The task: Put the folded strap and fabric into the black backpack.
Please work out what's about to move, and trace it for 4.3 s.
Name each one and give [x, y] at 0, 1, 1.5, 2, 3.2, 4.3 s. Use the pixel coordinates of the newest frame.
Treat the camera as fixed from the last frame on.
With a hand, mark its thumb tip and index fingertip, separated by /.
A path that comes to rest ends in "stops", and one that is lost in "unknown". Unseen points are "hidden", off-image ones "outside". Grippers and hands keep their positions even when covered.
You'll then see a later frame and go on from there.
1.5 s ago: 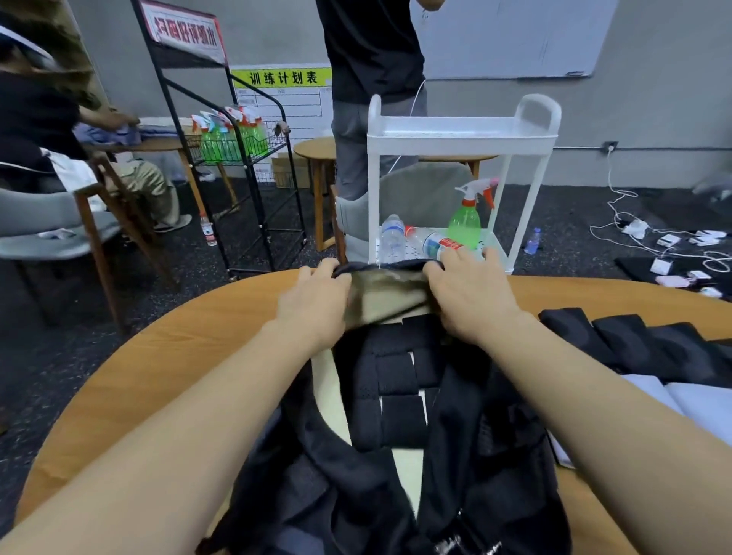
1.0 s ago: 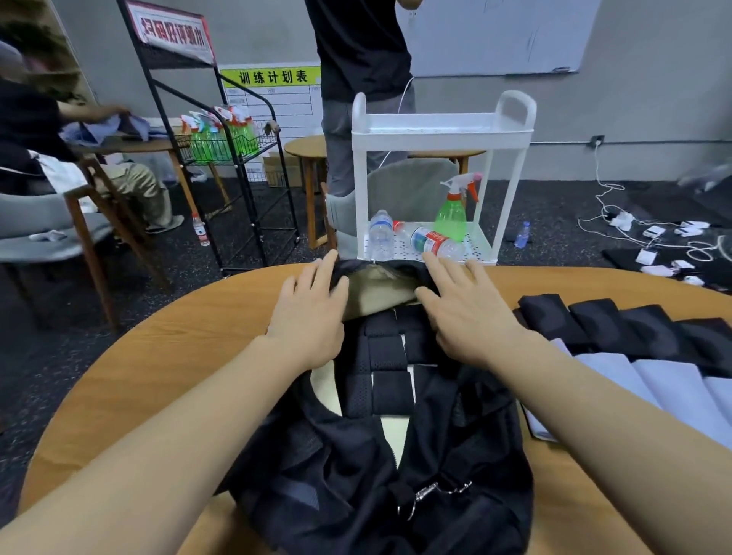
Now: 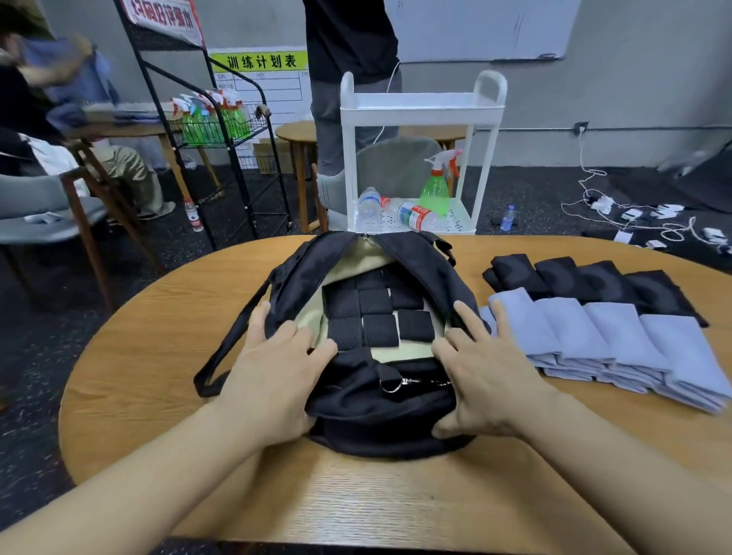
black backpack: [368, 341] [363, 342] [351, 333] stops
folded light blue fabric: [524, 320] [524, 320] [524, 320] [518, 343] [561, 415] [541, 413]
folded light blue fabric: [572, 328] [572, 328] [572, 328] [558, 321] [572, 361] [532, 355]
folded light blue fabric: [505, 351] [505, 351] [505, 351] [499, 365] [554, 456] [553, 456]
left hand: [318, 421]/[325, 353] [423, 349]/[415, 290] [517, 300]/[537, 276] [513, 332]/[543, 314] [515, 380]/[520, 374] [536, 389]/[511, 352]
right hand: [429, 429]/[439, 349] [462, 360]/[457, 308] [562, 361]/[592, 329] [541, 357]/[542, 352] [599, 390]/[592, 356] [560, 396]/[561, 356]

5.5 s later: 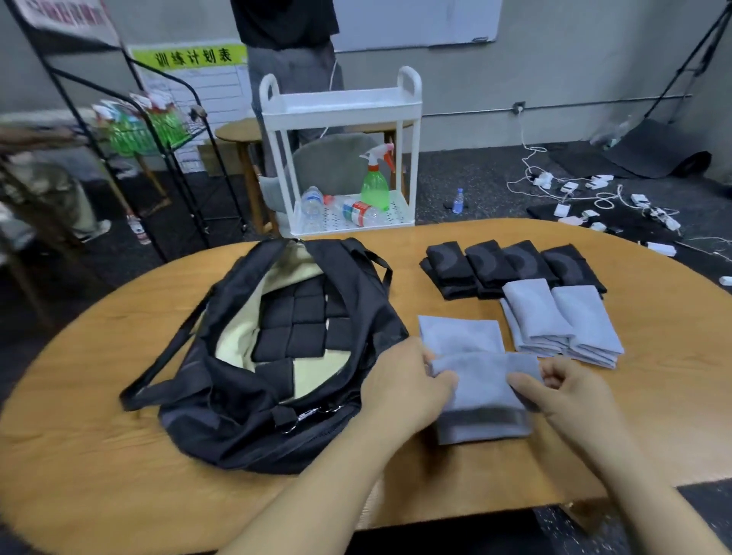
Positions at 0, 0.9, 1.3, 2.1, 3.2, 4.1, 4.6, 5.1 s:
folded light blue fabric: [486, 380] [291, 269] [301, 267] [306, 272] [300, 270] stops
left hand: [446, 366]/[432, 362] [279, 295]/[279, 279] [277, 295]/[285, 260] [274, 294]/[301, 262] [395, 314]/[394, 297] [427, 335]/[416, 326] [435, 328]/[415, 325] [429, 323]/[427, 324]
right hand: [506, 375]/[541, 394] [306, 289]/[308, 282] [318, 287]/[323, 276] [323, 286]/[329, 266] [467, 350]/[473, 339] [485, 326]/[498, 323] [483, 340]/[496, 338] [486, 345]/[501, 341]

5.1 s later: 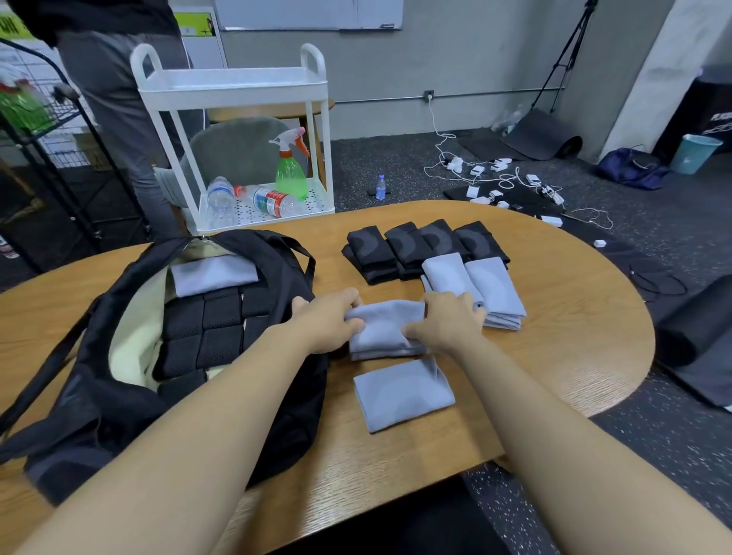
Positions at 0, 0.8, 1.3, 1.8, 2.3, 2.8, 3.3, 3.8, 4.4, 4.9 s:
folded light blue fabric: [385, 323] [215, 289] [218, 290] [221, 290] [223, 292] [223, 286] [216, 287] stops
folded light blue fabric: [385, 351] [385, 351] [385, 351] [385, 351] [385, 351] [385, 351] [383, 337] [388, 334] [382, 292] [205, 312]
left hand: [357, 313]/[355, 314] [152, 276]/[160, 273] [170, 305]/[186, 285] [185, 312]/[187, 304] [196, 309]/[201, 274] [192, 294]/[203, 269] [330, 311]/[341, 323] [352, 327]/[349, 331] [341, 282]/[339, 271] [150, 304]/[166, 304]
right hand: [414, 327]/[427, 321] [251, 275]/[247, 265] [246, 285]/[244, 274] [234, 316]/[249, 300] [241, 297]/[233, 270] [254, 299]/[249, 288] [415, 311]/[424, 327] [416, 330]/[426, 340] [404, 290]/[420, 276] [241, 304]/[244, 278]

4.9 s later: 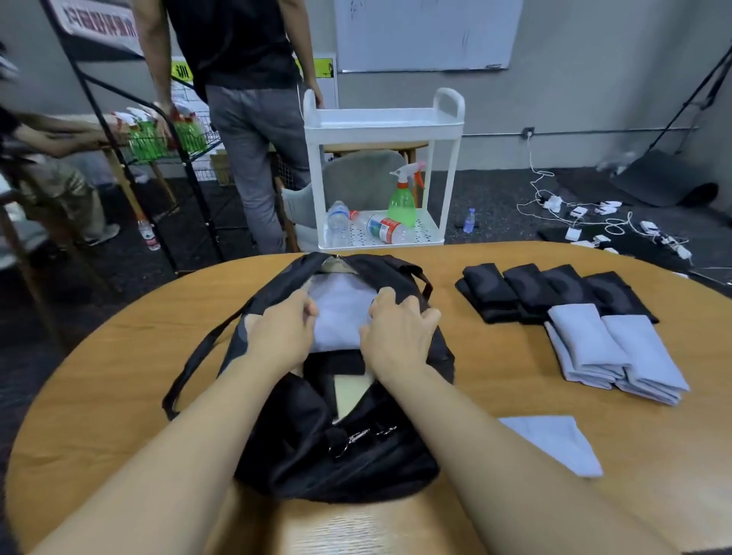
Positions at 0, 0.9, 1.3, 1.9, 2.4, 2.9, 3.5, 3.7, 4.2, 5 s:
folded light blue fabric: [556, 443] [556, 443] [556, 443] [544, 450] [551, 453] [345, 342] [348, 363] [348, 362] [362, 365] [342, 370]
folded light blue fabric: [646, 351] [646, 351] [646, 351] [646, 351] [646, 351] [646, 351] [646, 351] [646, 351] [646, 351] [626, 328]
left hand: [300, 310]/[311, 311] [312, 331]/[325, 336] [313, 329]/[337, 306] [505, 420]/[478, 414] [502, 427]/[492, 430] [326, 332]/[312, 318] [314, 342]/[332, 349] [321, 357]/[333, 361] [346, 341]/[373, 342] [554, 304]/[570, 301]
right hand: [376, 322]/[381, 299] [388, 352]/[381, 347] [385, 333]/[383, 339] [544, 409]/[572, 423] [561, 426]/[588, 433] [376, 322]/[381, 318] [371, 343]/[383, 333] [387, 374]/[382, 363] [410, 330]/[402, 336] [600, 333]/[621, 322]

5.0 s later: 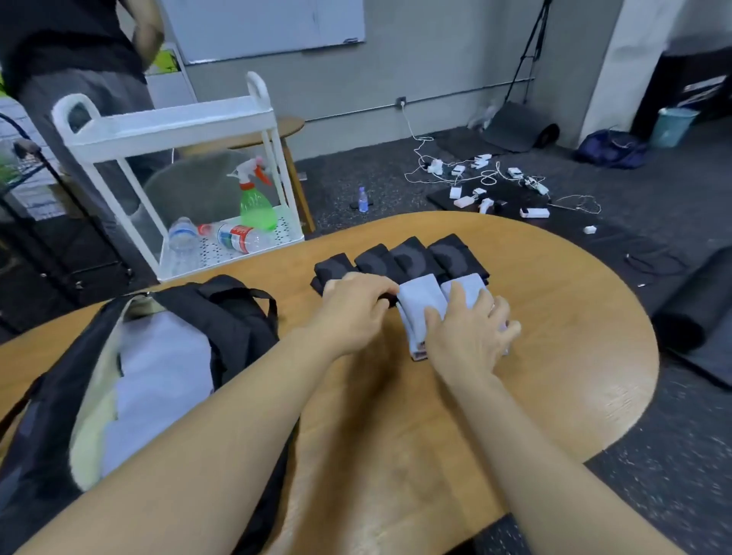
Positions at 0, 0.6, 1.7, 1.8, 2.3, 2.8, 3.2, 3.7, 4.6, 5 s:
folded light blue fabric: [422, 302] [425, 319] [393, 385] [391, 384] [387, 380] [382, 375] [384, 371] [380, 376] [387, 379] [407, 368]
folded light blue fabric: [467, 291] [462, 299] [374, 339] [374, 338] [394, 338] [369, 331] stops
folded light blue fabric: [416, 341] [421, 355] [404, 416] [404, 416] [383, 416] [388, 404] stops
left hand: [383, 291]/[401, 282] [416, 302]/[434, 299] [374, 374]/[366, 364] [361, 369]/[365, 363] [381, 361]/[379, 328] [372, 359]/[360, 329] [333, 355]/[324, 341] [359, 372]/[332, 389] [368, 380]/[353, 378] [380, 362]/[367, 354]
right hand: [434, 307]/[453, 289] [433, 314]/[446, 317] [401, 368]/[360, 356] [403, 364]/[366, 360] [400, 362]/[414, 328] [394, 355]/[387, 326] [447, 333]/[437, 322] [396, 359]/[410, 348] [395, 376]/[399, 359] [428, 368]/[437, 361]

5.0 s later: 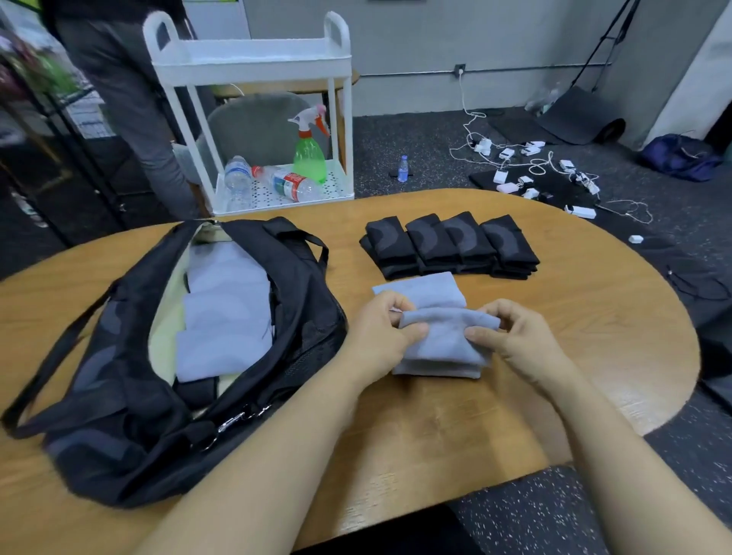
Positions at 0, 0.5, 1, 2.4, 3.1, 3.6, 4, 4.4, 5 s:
black backpack: [200, 355] [200, 355] [200, 355] [200, 355] [200, 355] [200, 355] [217, 370] [215, 369] [208, 368]
folded light blue fabric: [448, 333] [233, 309] [199, 363] [239, 362] [257, 370] [250, 370] [237, 363] [238, 363] [231, 363]
left hand: [424, 323]/[414, 314] [199, 292]/[188, 277] [163, 336]/[162, 339] [210, 381]/[214, 378] [259, 399]/[260, 354] [245, 403]/[254, 349] [190, 385]/[183, 364] [178, 354]/[178, 299] [139, 339]/[148, 286]
right hand: [467, 337]/[476, 332] [257, 296]/[271, 290] [226, 348]/[245, 339] [288, 356]/[293, 358] [275, 388]/[287, 377] [254, 355]/[284, 356] [232, 408]/[216, 355] [221, 412]/[193, 362] [330, 326]/[324, 332]

